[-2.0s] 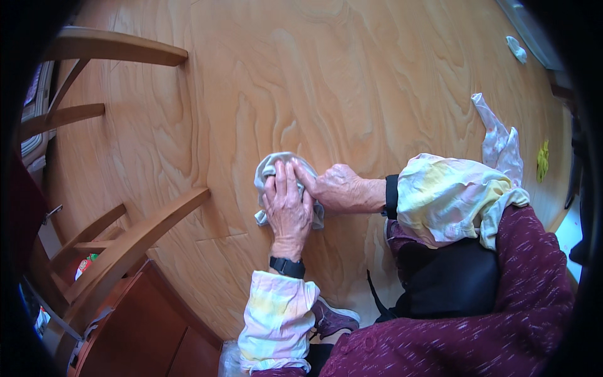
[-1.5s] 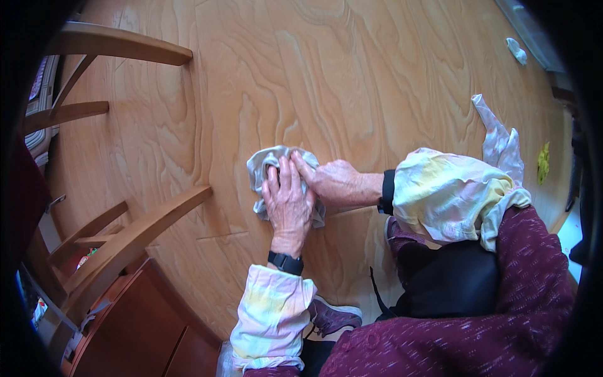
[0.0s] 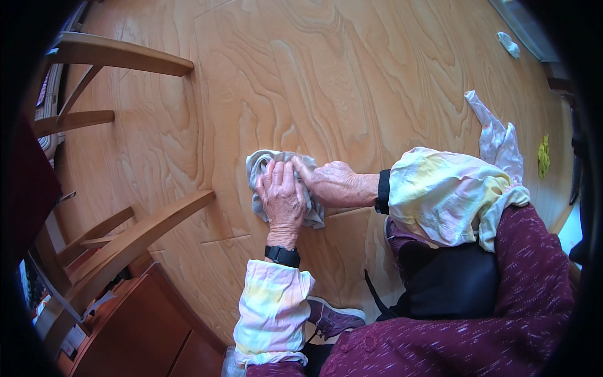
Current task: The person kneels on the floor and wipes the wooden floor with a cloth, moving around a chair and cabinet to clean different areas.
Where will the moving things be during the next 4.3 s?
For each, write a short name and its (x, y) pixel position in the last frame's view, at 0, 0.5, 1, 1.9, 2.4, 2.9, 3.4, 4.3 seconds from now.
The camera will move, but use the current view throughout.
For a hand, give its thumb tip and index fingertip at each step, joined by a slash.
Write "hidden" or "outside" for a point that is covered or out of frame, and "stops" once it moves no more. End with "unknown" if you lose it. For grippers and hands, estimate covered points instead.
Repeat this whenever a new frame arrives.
light grey cleaning cloth: (284, 186) (285, 182) (285, 182) (292, 183) (295, 182) (295, 182) (296, 186) (297, 187)
left hand: (296, 178)/(289, 161) (302, 174)/(287, 154) (294, 173)/(283, 156) (284, 147)/(287, 167) (281, 144)/(290, 168) (283, 145)/(292, 168) (283, 151)/(293, 171) (282, 148)/(293, 174)
right hand: (316, 189)/(303, 159) (304, 174)/(290, 146) (302, 175)/(292, 155) (370, 260)/(372, 258) (375, 261)/(374, 258) (386, 264)/(382, 257) stops

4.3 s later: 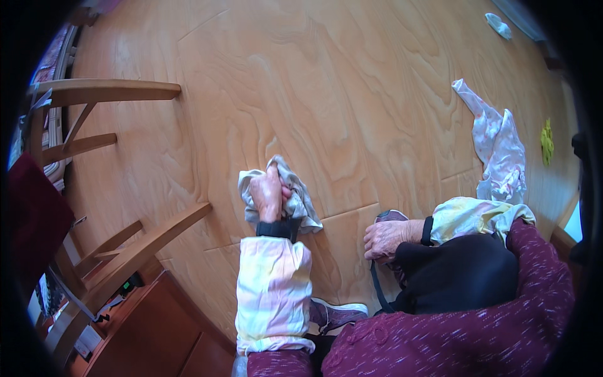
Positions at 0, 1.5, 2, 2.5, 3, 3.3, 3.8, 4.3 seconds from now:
light grey cleaning cloth: (287, 194) (285, 205) (287, 207) (278, 204) (277, 203) (278, 190) stops
left hand: (271, 158)/(283, 182) (265, 172)/(274, 196) (268, 179)/(279, 202) (244, 171)/(257, 182) (267, 182)/(274, 201) (262, 153)/(269, 173) (264, 160)/(276, 181) (267, 163)/(277, 184)

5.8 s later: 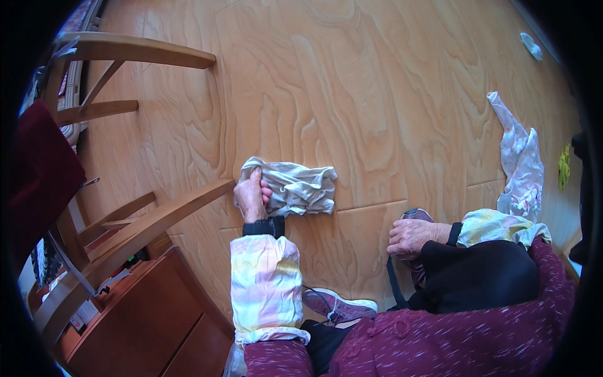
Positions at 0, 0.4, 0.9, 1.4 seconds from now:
light grey cleaning cloth: (289, 187) (283, 174) (283, 177) (290, 173)
left hand: (257, 166)/(264, 182) (254, 154)/(261, 171) (257, 160)/(261, 178) (276, 141)/(284, 159)

